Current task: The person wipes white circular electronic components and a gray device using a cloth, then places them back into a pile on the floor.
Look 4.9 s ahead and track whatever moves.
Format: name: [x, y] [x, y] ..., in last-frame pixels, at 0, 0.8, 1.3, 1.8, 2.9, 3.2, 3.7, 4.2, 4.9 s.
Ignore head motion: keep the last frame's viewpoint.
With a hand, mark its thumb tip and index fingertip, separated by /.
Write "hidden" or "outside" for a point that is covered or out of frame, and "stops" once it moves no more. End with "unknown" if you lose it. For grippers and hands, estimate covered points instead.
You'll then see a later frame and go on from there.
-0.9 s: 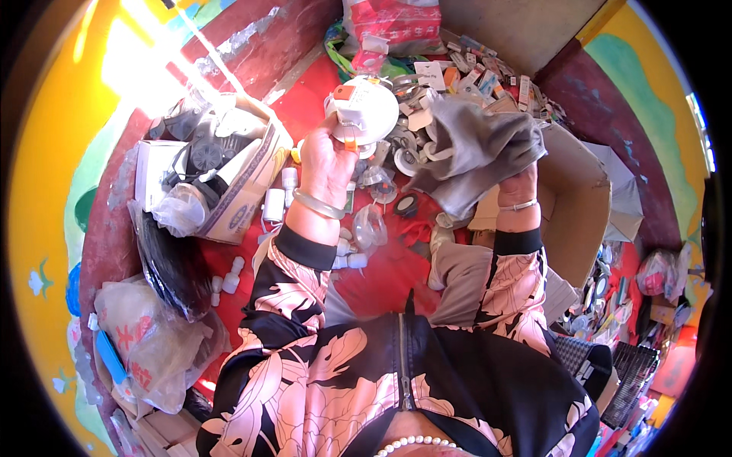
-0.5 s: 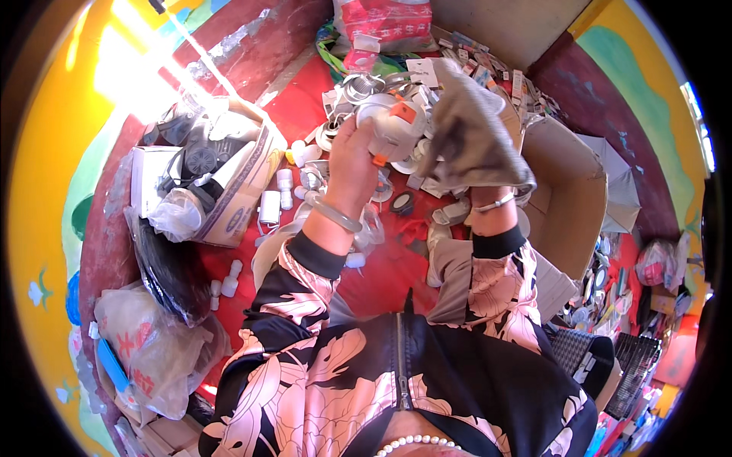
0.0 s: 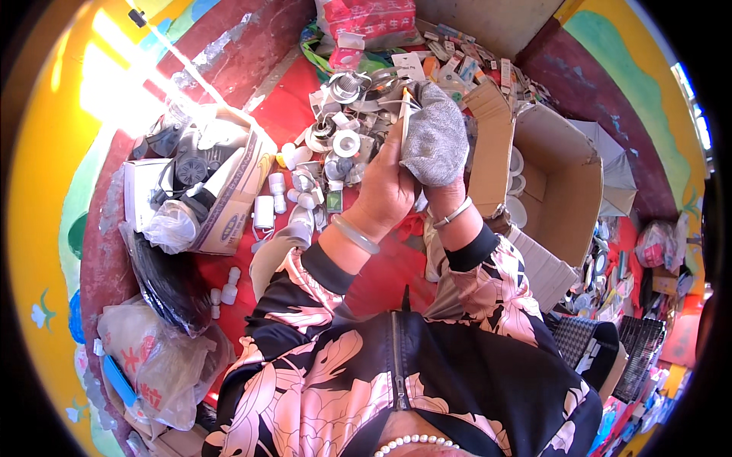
white round downlight with orange clips: [406, 123] [426, 133] [415, 146] [400, 135] [387, 125] [397, 136] [404, 137] [377, 124] [398, 124]
gray cloth: [435, 137] [466, 132] [447, 130] [439, 131] [426, 139] [444, 137] [445, 135] [424, 138] [433, 140]
left hand: [408, 160]/[400, 117] [446, 183]/[393, 100] [435, 183]/[388, 102] [425, 166]/[377, 104] [391, 130]/[381, 101] [426, 160]/[375, 105] [433, 175]/[385, 101] [347, 108]/[384, 97] [380, 123]/[395, 108]
right hand: [417, 126]/[410, 107] [449, 126]/[426, 115] [428, 122]/[414, 118] [409, 140]/[411, 113] [393, 139]/[407, 114] [432, 129]/[425, 119] [433, 127]/[425, 111] [398, 133]/[395, 109] [396, 141]/[406, 106]

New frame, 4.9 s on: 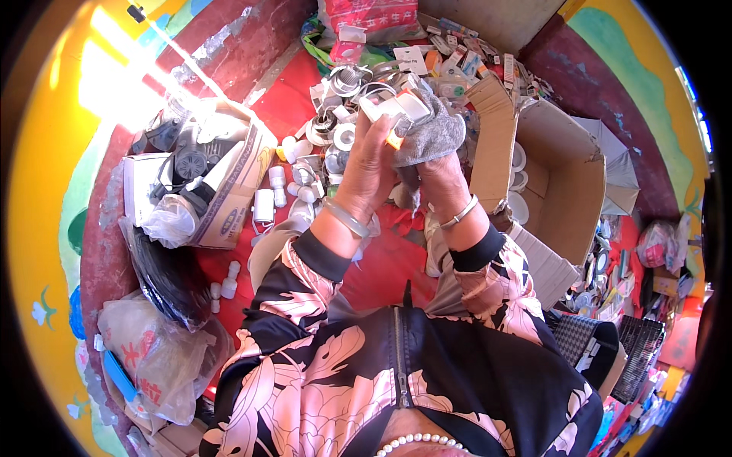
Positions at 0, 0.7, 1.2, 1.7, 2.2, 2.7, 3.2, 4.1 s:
white round downlight with orange clips: [397, 117] [379, 126] [414, 140] [404, 131] [378, 113] [407, 114] [396, 149] [374, 110]
gray cloth: [433, 134] [442, 147] [458, 141] [444, 141] [460, 134] [453, 134] [444, 141] [405, 157]
left hand: [379, 115]/[394, 100] [341, 120]/[389, 103] [410, 161]/[411, 101] [425, 173]/[393, 88] [401, 139]/[353, 74] [383, 122]/[367, 85] [413, 154]/[411, 112] [346, 119]/[350, 88]
right hand: [395, 134]/[405, 99] [403, 128]/[411, 89] [472, 123]/[447, 108] [420, 128]/[420, 109] [456, 123]/[446, 102] [448, 109]/[440, 98] [422, 135]/[422, 113] [394, 135]/[391, 120]

